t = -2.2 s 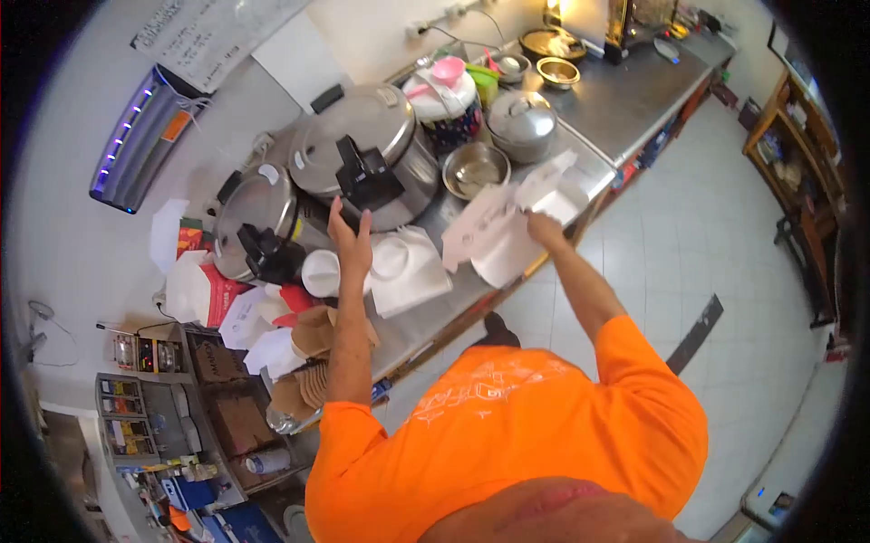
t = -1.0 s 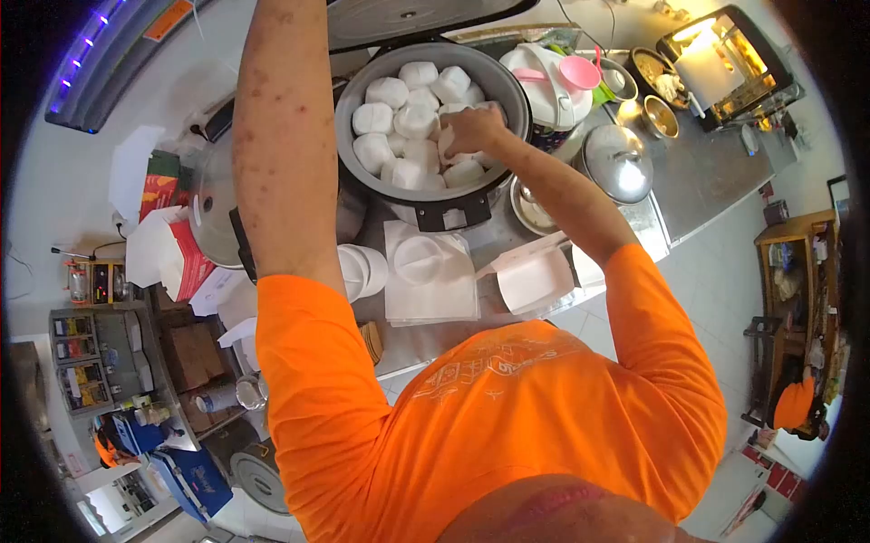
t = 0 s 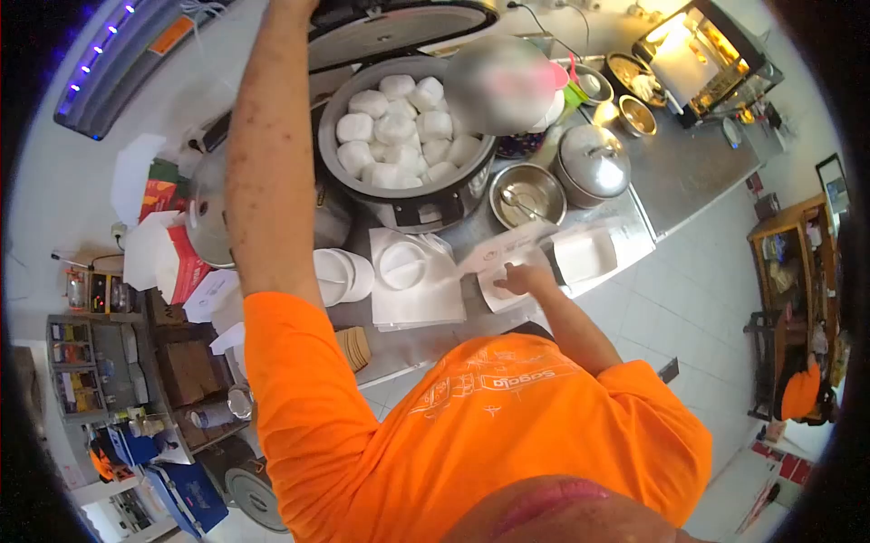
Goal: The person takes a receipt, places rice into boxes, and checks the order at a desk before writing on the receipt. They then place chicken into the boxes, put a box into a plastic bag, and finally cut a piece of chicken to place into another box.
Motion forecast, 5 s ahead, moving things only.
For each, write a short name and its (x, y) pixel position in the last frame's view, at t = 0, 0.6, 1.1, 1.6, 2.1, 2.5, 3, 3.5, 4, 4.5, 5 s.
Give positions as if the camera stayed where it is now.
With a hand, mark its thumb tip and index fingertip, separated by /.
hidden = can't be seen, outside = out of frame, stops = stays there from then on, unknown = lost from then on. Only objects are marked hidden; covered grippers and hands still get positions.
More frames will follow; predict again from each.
large rice cooker lid: (394, 27) (395, 28) (416, 121) (410, 112) stops
white paper takeout box: (506, 276) (506, 276) (506, 276) (492, 268) (571, 260) (662, 203) (699, 155) (710, 138) stops
white paper takeout box: (583, 255) (583, 255) (583, 255) (582, 252) (632, 241) (695, 192) (718, 154) (721, 133) stops
wrapped rice portion: (504, 286) (502, 284) (502, 284) (490, 278) (568, 269) (655, 215) (695, 165) (704, 144) stops
wrapped rice portion: (383, 176) (381, 170) (580, 243) (596, 257) (612, 251) (682, 205) (710, 161) (715, 139) stops
left hand: outside outside (460, 201)/(428, 170) (551, 256)/(532, 256) (606, 249)/(593, 246) (680, 197)/(670, 196) (709, 154)/(700, 153) (725, 117)/(724, 118) (643, 80)/(636, 85) (647, 80)/(637, 81) unknown
right hand: (496, 286)/(501, 268) (379, 188)/(381, 160) (576, 252)/(588, 233) (598, 268)/(604, 254) (673, 354)/(673, 351) (710, 291)/(706, 289) (724, 310)/(720, 311) (753, 223)/(750, 224) (738, 231)/(735, 231) (735, 192)/(733, 191) unknown

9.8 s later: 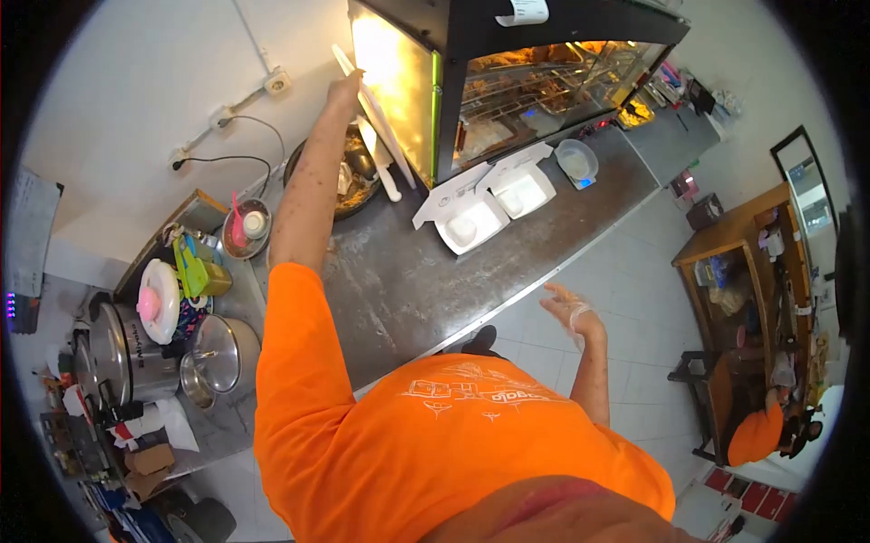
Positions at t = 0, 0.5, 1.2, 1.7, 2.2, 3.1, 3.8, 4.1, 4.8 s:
white cutting board: (377, 118) (283, 114) (256, 178) (253, 178) (258, 177) (265, 178) (172, 153) (222, 214) (341, 340)
white-handled kitchen knife: (378, 157) (378, 157) (361, 140) (269, 186) (254, 192) (295, 197) (346, 190) (408, 247) (420, 286)
left hand: (363, 68)/(362, 74) (252, 107)/(247, 89) (215, 182)/(217, 173) (225, 177)/(213, 182) (213, 180)/(220, 184) (222, 169)/(230, 181) (130, 187)/(132, 178) (176, 265)/(172, 245) (272, 299)/(263, 300)
right hand: (543, 301)/(548, 288) (405, 207)/(412, 210) (362, 164)/(365, 165) (295, 207)/(302, 219) (284, 229)/(292, 231) (321, 229)/(331, 236) (364, 214)/(365, 229) (437, 279)/(438, 296) (450, 315)/(458, 311)

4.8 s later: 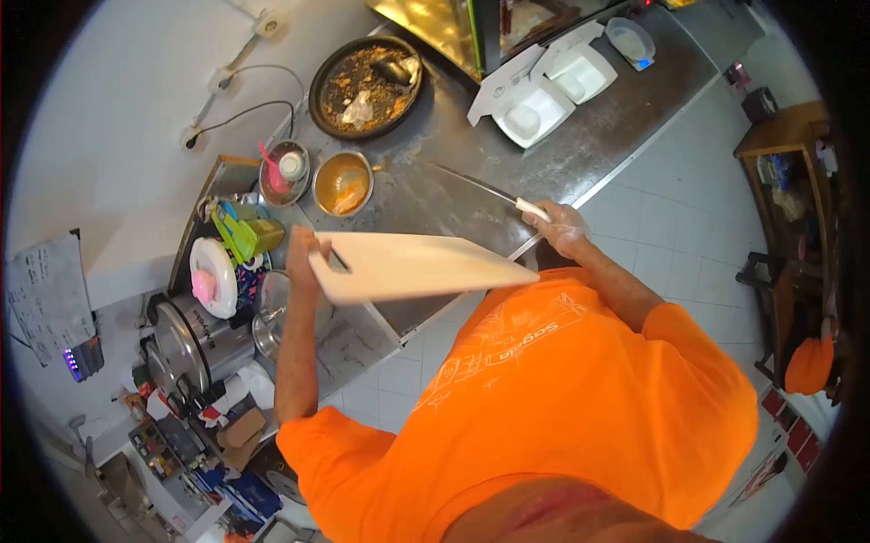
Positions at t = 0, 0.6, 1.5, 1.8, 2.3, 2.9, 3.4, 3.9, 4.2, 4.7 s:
white cutting board: (415, 266) (399, 255) (438, 221) stops
white-handled kitchen knife: (489, 189) (473, 178) (461, 177) (457, 176) (457, 176) (457, 176) (457, 176) (457, 176) (457, 176) (437, 169)
fried chicken piece: hidden hidden hidden hidden hidden hidden hidden outside outside (443, 219)
left hand: (328, 241)/(317, 246) (370, 261)/(347, 265) (388, 230)/(369, 213) (552, 51)/(497, 27) (617, 24)/outside (529, 263)/(515, 262) (516, 225)/(503, 222) (506, 249)/(497, 246) (459, 273)/(453, 269) (385, 326)/(384, 321)
right hand: (529, 218)/(536, 211) (524, 205)/(532, 195) (518, 242)/(517, 235) (611, 132)/(621, 124) (646, 11)/(642, 1) outside outside outside outside (451, 197)/(452, 180)

